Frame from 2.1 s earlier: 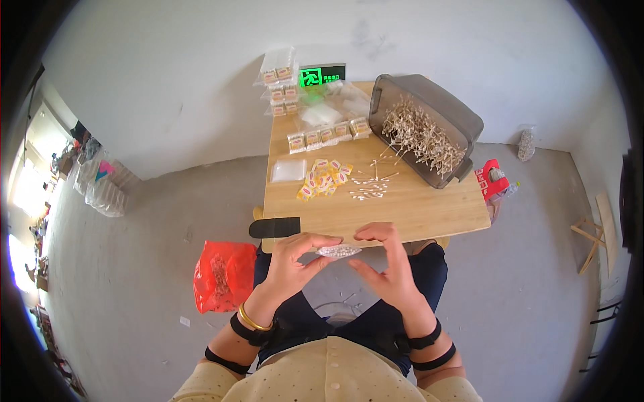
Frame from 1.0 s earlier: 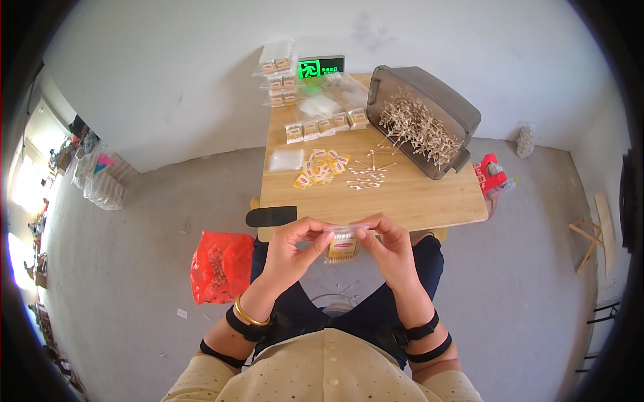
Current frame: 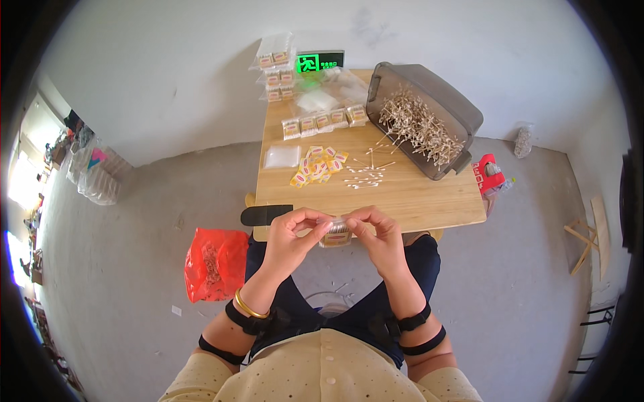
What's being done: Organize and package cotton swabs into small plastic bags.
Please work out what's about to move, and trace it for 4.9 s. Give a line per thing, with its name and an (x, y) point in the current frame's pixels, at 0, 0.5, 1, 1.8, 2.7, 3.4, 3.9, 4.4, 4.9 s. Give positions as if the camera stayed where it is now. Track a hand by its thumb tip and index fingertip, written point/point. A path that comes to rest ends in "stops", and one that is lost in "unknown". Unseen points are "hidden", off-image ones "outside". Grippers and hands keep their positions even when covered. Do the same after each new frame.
small clear bag of cotton swabs with yellow label: (336, 234) (332, 233) (329, 229) (334, 227) (334, 229) (347, 227) (337, 233) (341, 241) (348, 251)
left hand: (328, 226)/(329, 222) (324, 223)/(326, 220) (324, 219)/(319, 216) (329, 222)/(323, 223) (337, 236)/(333, 223) (347, 246)/(347, 236) (339, 244)/(341, 220) (343, 251)/(349, 219) (340, 261)/(334, 242)
right hand: (348, 223)/(346, 221) (343, 221)/(343, 219) (336, 218)/(340, 216) (335, 222)/(342, 222) (339, 219)/(345, 223) (363, 214)/(366, 216) (342, 239)/(343, 234) (339, 247)/(341, 229) (347, 262)/(356, 237)

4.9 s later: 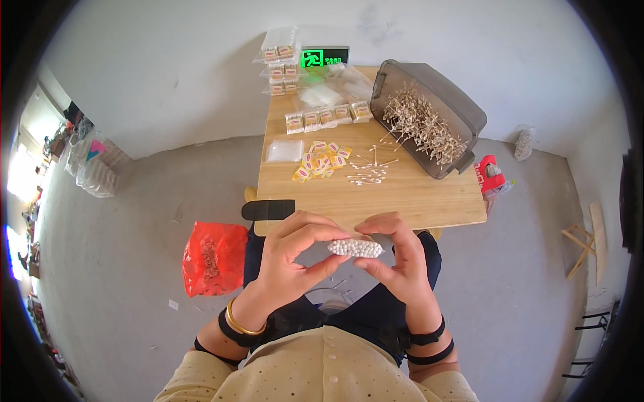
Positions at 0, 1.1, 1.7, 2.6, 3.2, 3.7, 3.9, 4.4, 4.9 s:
small clear bag of cotton swabs with yellow label: (355, 247) (364, 271) (360, 270) (351, 267) (353, 266) (347, 248) (352, 253) (357, 259) (338, 217)
left hand: (346, 258)/(342, 238) (350, 278)/(355, 263) (350, 281)/(350, 259) (342, 274)/(347, 257) (345, 278)/(352, 253) (345, 267)/(333, 240) (351, 284)/(339, 258) (347, 288)/(346, 268) (306, 224)/(289, 194)
right hand: (354, 259)/(364, 233) (361, 284)/(364, 262) (360, 284)/(363, 257) (359, 276)/(365, 256) (360, 276)/(363, 253) (346, 254)/(347, 222) (353, 245)/(354, 221) (367, 242)/(367, 223) (355, 232)/(361, 228)

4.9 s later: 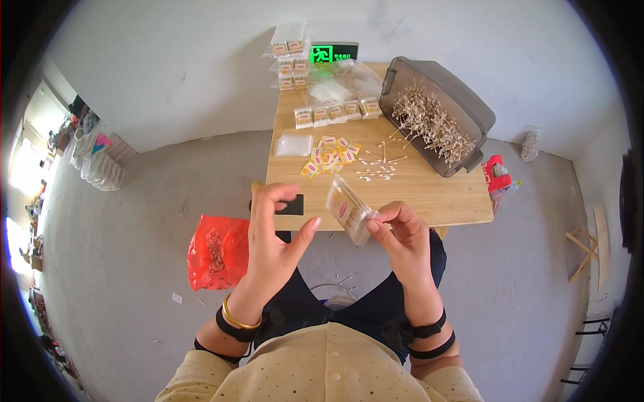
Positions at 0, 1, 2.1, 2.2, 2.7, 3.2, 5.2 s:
small clear bag of cotton swabs with yellow label: (349, 211) (340, 228) (342, 213) (343, 211) (332, 226) (331, 216) (327, 229)
left hand: (317, 218)/(301, 187) (332, 224)/(327, 224) (328, 226)/(326, 224) (329, 227)/(326, 224) (308, 206)/(329, 210) (328, 223)/(312, 189) (321, 239)/(299, 210)
right hand: (365, 226)/(372, 223) (338, 237)/(348, 233) (341, 234)/(347, 229) (344, 231)/(348, 228) (361, 253)/(356, 248) (368, 239)/(370, 230) (358, 256)/(364, 246)

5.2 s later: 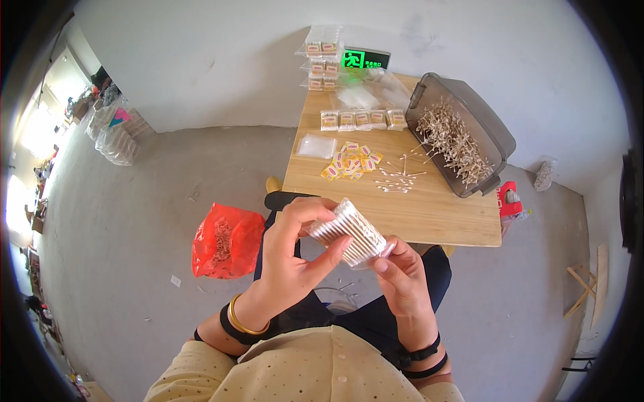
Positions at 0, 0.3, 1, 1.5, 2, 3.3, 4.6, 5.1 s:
small clear bag of cotton swabs with yellow label: (349, 234) (348, 233) (352, 231) (350, 232) (346, 242) (323, 208) (359, 219) (355, 225)
left hand: (342, 243)/(327, 213) (340, 232)/(312, 199) (340, 235)/(321, 209) (334, 228)/(317, 194) (352, 238)/(338, 203) (319, 206)/(312, 185) (355, 214)/(353, 210) (352, 223)/(346, 219)
right hand: (375, 264)/(381, 255) (379, 259)/(382, 248) (383, 252)/(385, 244) (379, 250)/(385, 241) (367, 251)/(376, 240) (351, 229)/(347, 227) (367, 215)/(370, 214) (357, 223)/(366, 225)

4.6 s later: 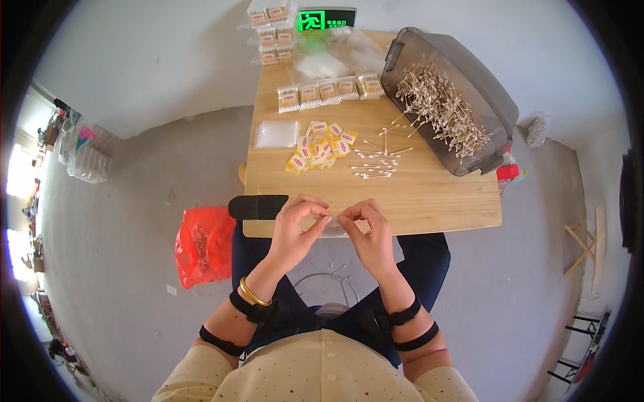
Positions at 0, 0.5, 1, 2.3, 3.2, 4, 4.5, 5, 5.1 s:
small clear bag of cotton swabs with yellow label: (333, 225) (332, 223) (328, 219) (336, 313) (350, 344) (349, 351) (343, 349) (334, 352) (333, 352)
left hand: (327, 220)/(324, 215) (327, 221)/(321, 217) (332, 224)/(328, 205) (336, 327)/(343, 318) (328, 340)/(333, 336) (328, 348)/(335, 344) (339, 353)/(337, 345) (329, 356)/(328, 357) (329, 356)/(327, 356)
right hand: (342, 219)/(346, 217) (334, 220)/(344, 221) (337, 218)/(344, 218) (332, 311)/(337, 277) (348, 351)/(349, 340) (349, 359)/(349, 349) (347, 350)/(353, 339) (347, 349)/(347, 339) (347, 350)/(346, 339)

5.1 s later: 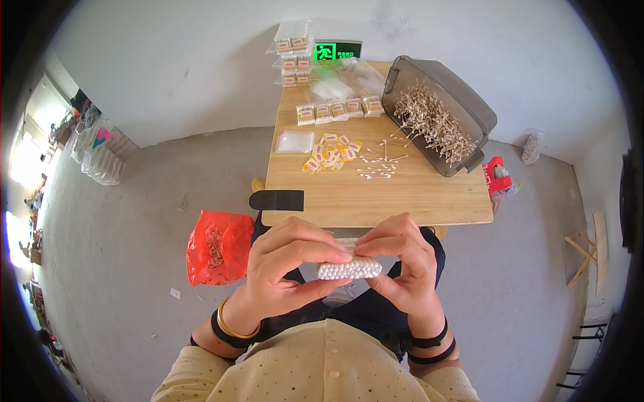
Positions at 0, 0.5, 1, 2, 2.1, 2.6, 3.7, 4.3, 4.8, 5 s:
small clear bag of cotton swabs with yellow label: (349, 266) (346, 265) (345, 264) (338, 224) (330, 216) (208, 252) (378, 131) (357, 108) stops
left hand: (344, 277)/(346, 256) (343, 276)/(339, 251) (343, 275)/(337, 246) (339, 249)/(336, 221) (327, 239)/(326, 224) (206, 253)/(210, 256) (304, 203)/(312, 207) (302, 210)/(307, 215) stops
right hand: (360, 272)/(360, 251) (358, 271)/(358, 250) (357, 271)/(357, 251) (344, 234)/(353, 218) (338, 225)/(345, 210) (342, 224)/(339, 224) (388, 135)/(391, 133) (368, 116)/(373, 115) (378, 173)/(380, 171) (322, 163)/(323, 154)

